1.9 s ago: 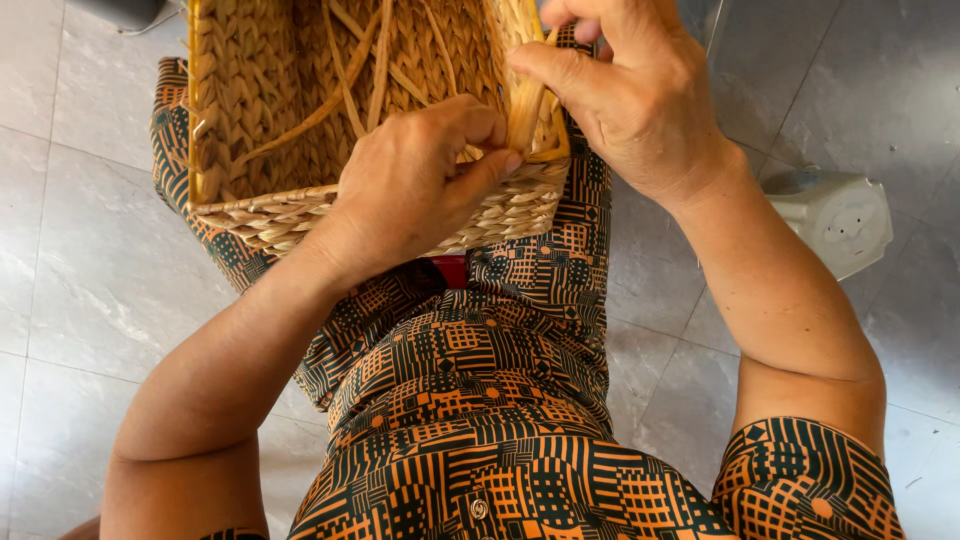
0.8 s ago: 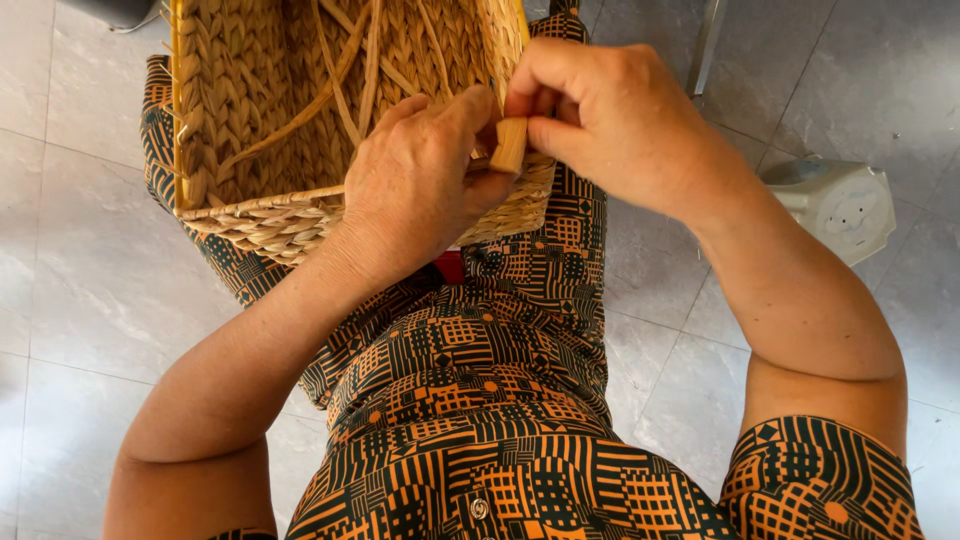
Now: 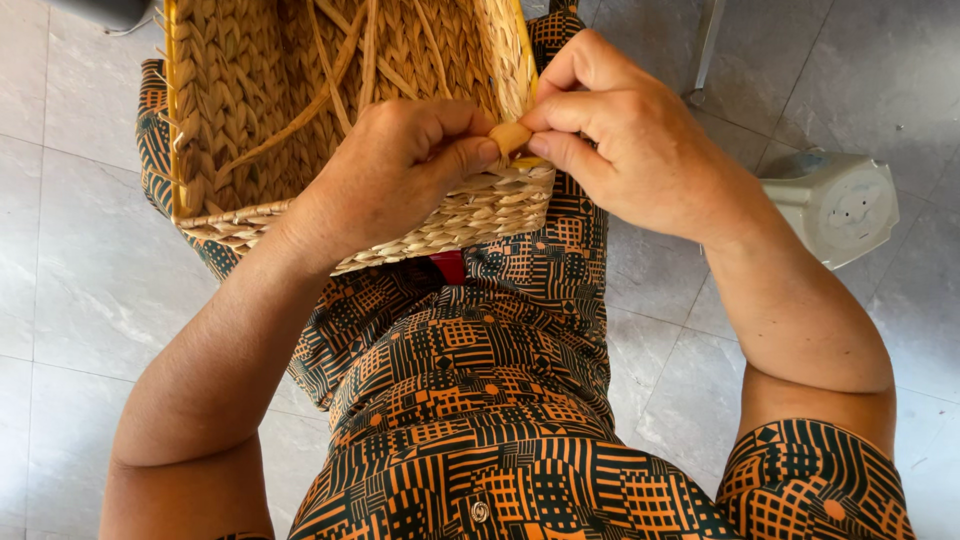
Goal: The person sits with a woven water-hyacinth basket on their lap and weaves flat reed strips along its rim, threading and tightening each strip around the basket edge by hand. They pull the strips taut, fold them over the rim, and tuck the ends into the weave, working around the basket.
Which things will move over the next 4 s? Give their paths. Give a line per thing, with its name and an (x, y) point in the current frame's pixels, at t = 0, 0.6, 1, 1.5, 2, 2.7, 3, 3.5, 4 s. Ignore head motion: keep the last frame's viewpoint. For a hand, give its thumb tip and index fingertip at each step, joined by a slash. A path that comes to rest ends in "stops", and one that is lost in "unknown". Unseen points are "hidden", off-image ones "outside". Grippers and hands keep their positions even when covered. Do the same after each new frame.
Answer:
short flat reed strip: (510, 138) (522, 135) (521, 137) (518, 149) (530, 204) (522, 82) (521, 144) (510, 145) (517, 150)
left hand: (493, 150)/(493, 146) (504, 133)/(500, 141) (505, 134)/(495, 142) (501, 137)/(486, 143) (506, 193)/(510, 166) (523, 160)/(506, 147) (514, 176)/(492, 139) (514, 165)/(491, 138) (512, 168)/(482, 139)
right hand: (526, 144)/(528, 121) (525, 169)/(543, 166) (523, 181)/(540, 187) (523, 182)/(532, 181) (533, 247)/(553, 243) (539, 114)/(507, 103) (530, 125)/(523, 113) (515, 126)/(513, 114) (530, 139)/(519, 119)

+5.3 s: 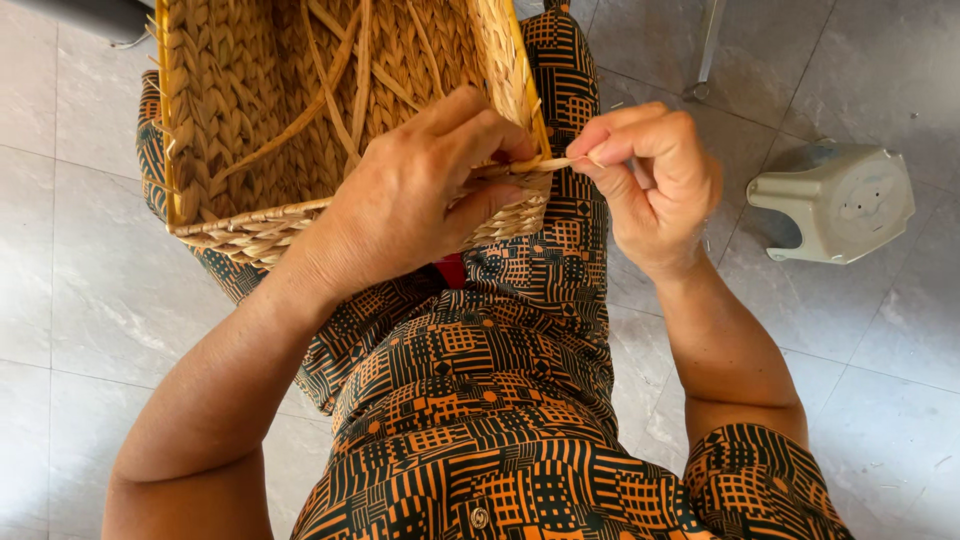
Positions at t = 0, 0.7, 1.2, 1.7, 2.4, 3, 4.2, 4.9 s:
woven water-hyacinth basket: (353, 111) (350, 109) (350, 112) (343, 107) (345, 115) (348, 115) (358, 117) (363, 75)
short flat reed strip: (549, 164) (517, 110) (513, 105) (523, 142) (531, 168) (529, 166) (514, 156) (529, 139)
left hand: (516, 187)/(512, 151) (521, 145)/(492, 146) (520, 132)/(490, 139) (522, 126)/(496, 117) (510, 196)/(525, 156) (506, 189)/(527, 153) (489, 190)/(454, 169) (369, 218)/(350, 186)
right hand: (580, 147)/(605, 145) (549, 116)/(526, 109) (535, 97)/(544, 81) (544, 141)/(537, 130) (548, 156)/(540, 133) (574, 145)/(574, 132) (505, 186)/(511, 136) outside

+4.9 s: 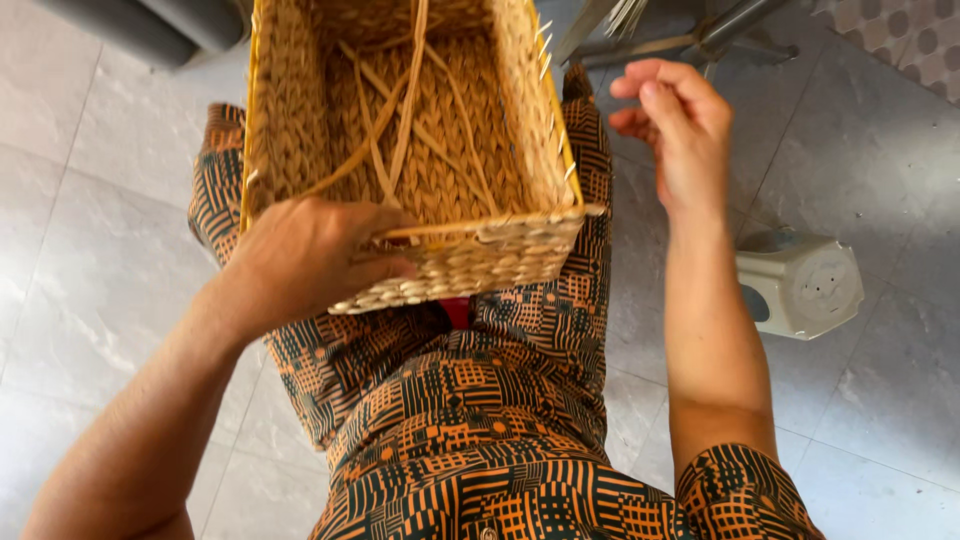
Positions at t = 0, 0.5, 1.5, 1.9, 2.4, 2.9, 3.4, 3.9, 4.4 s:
woven water-hyacinth basket: (408, 135) (401, 102) (404, 117) (399, 92) (400, 110) (406, 178) stops
long flat reed strip: hidden hidden outside outside (726, 51) (587, 260) (578, 407) stops
left hand: (412, 266)/(393, 234) (388, 234)/(377, 224) (384, 243)/(373, 234) (384, 219)/(376, 195) (391, 214)/(365, 171) (526, 269)/(543, 236) (554, 385)/(543, 357) (573, 391)/(553, 376) (572, 405)/(561, 391)
right hand: (643, 91)/(632, 72) outside outside outside (718, 62)/(704, 55) (627, 252)/(610, 238) (629, 425)/(626, 405) (594, 387)/(610, 384) (590, 409)/(614, 396)

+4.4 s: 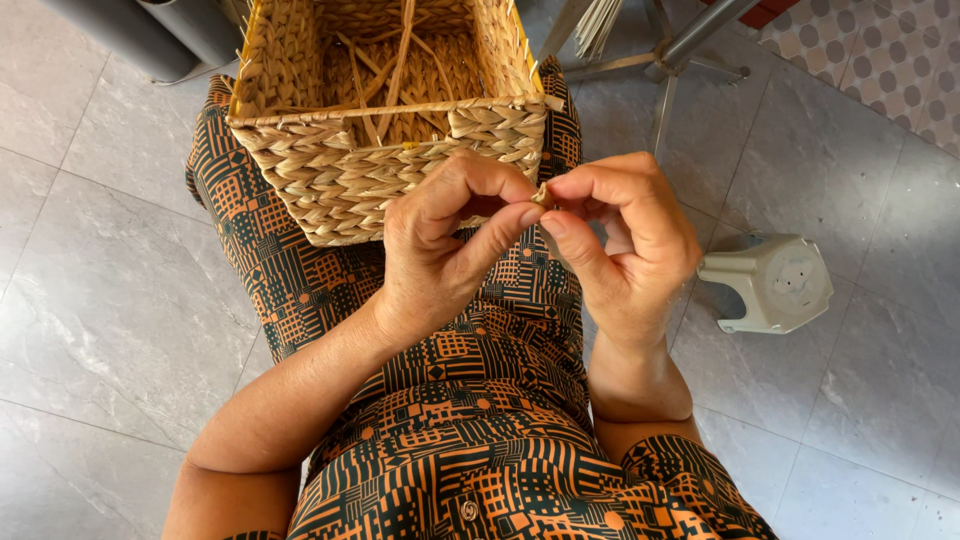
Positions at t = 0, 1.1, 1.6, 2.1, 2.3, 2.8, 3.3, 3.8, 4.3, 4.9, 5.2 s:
long flat reed strip: (545, 213) (545, 242) (540, 233) (539, 205) (540, 192) (518, 178) (489, 157) (448, 144) (399, 123) (316, 127) (317, 120)
narrow split reed strip: hidden hidden hidden hidden hidden hidden (647, 169) (663, 203) (627, 253) (641, 180) (642, 182)
left hand: (534, 211)/(522, 196) (530, 222)/(519, 209) (539, 212)/(530, 188) (508, 188)/(514, 177) (539, 200)/(533, 182) (476, 151)/(497, 151) (477, 153)/(503, 162) (464, 161)/(487, 151) (484, 156)/(499, 146) (465, 139)/(486, 133) (457, 143)/(473, 129)
right hand: (549, 210)/(571, 189) (549, 204)/(557, 203) (622, 180)/(607, 174) (570, 198)/(576, 196) (588, 191)/(590, 187) (554, 180)/(560, 174) (612, 174)/(602, 161) (583, 180)/(584, 173) (533, 188)/(552, 174) (550, 177)/(563, 161) (564, 159)/(564, 156)

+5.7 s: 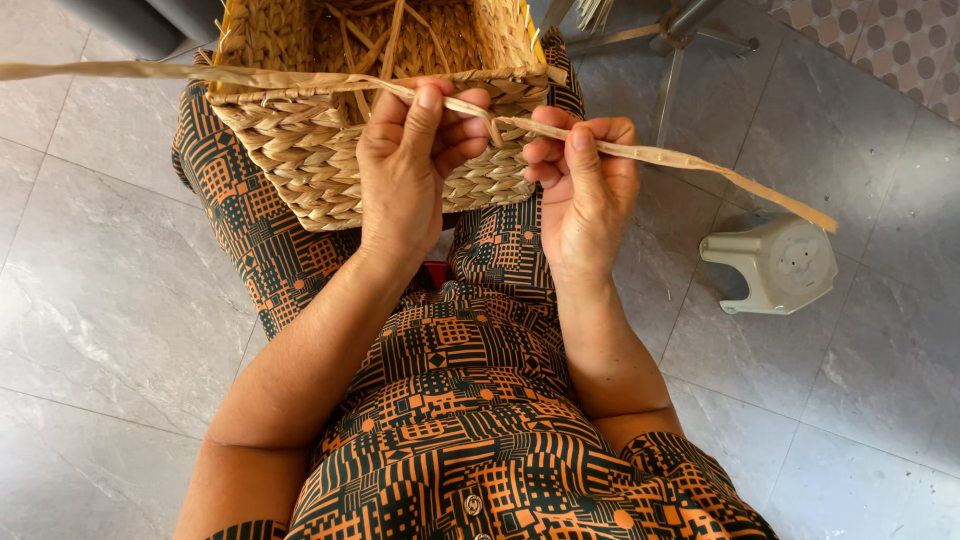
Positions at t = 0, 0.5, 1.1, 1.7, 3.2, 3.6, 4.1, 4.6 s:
long flat reed strip: (285, 79) (500, 112) (545, 77) (512, 105) outside outside outside (478, 11)
narrow split reed strip: (667, 158) (541, 77) outside outside outside stops
left hand: (420, 94)/(442, 89) (496, 193)/(506, 198) (420, 228)/(430, 251) (366, 259)/(369, 276) outside outside outside outside
right hand: (588, 134)/(586, 131) (514, 155)/(497, 140) (541, 74)/(525, 83) outside outside outside (499, 35)/outside (484, 65)/outside

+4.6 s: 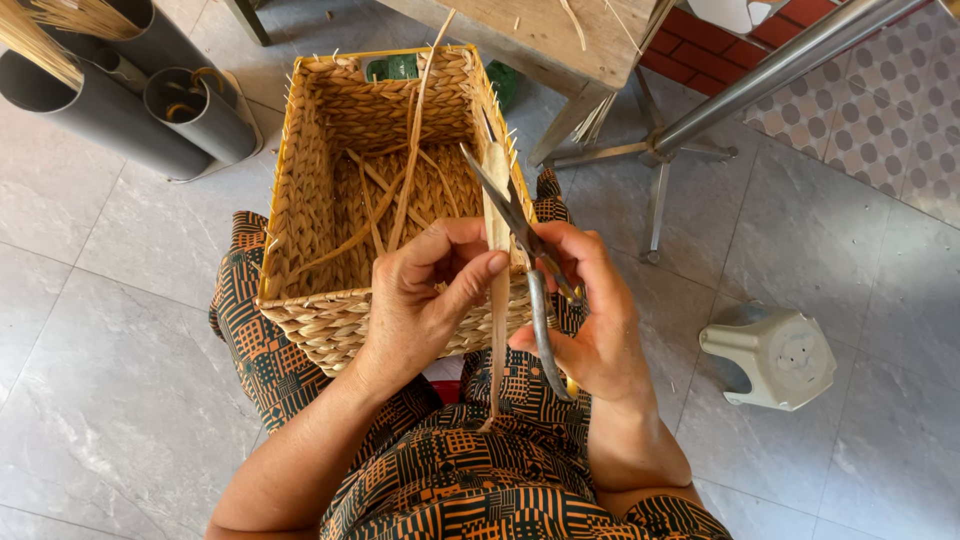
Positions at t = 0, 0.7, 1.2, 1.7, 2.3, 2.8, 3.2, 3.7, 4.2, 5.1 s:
woven water-hyacinth basket: (398, 207) (398, 207) (398, 207) (398, 207) (398, 207) (398, 207) (398, 207) (398, 207) (439, 225) (469, 265)
long flat reed strip: (499, 282) (489, 290) (413, 135) (419, 170) (371, 162) (401, 135) (506, 181) (582, 332) (575, 377) (593, 488)
metal scissors: (531, 247) (546, 230) (632, 176) (608, 203) (601, 103) (585, 41) (594, 43) hidden hidden hidden
left hand: (496, 262)/(499, 238) (488, 252)/(492, 234) (266, 164)/(282, 152) (287, 183)/(290, 168) (292, 178)/(294, 174) (305, 175)/(306, 182) (421, 248)/(412, 248) (506, 431)/(505, 412) (367, 321)/(354, 290) (419, 420)/(415, 395)
right hand: (508, 343)/(543, 232) (546, 294)/(557, 215) (631, 231)/(623, 181) (625, 272)/(588, 201) (580, 110)/(604, 96) (581, 50)/(599, 15) (558, 183)/(529, 184) (684, 229)/(659, 234) (590, 282)/(584, 283) (601, 428)/(611, 420)

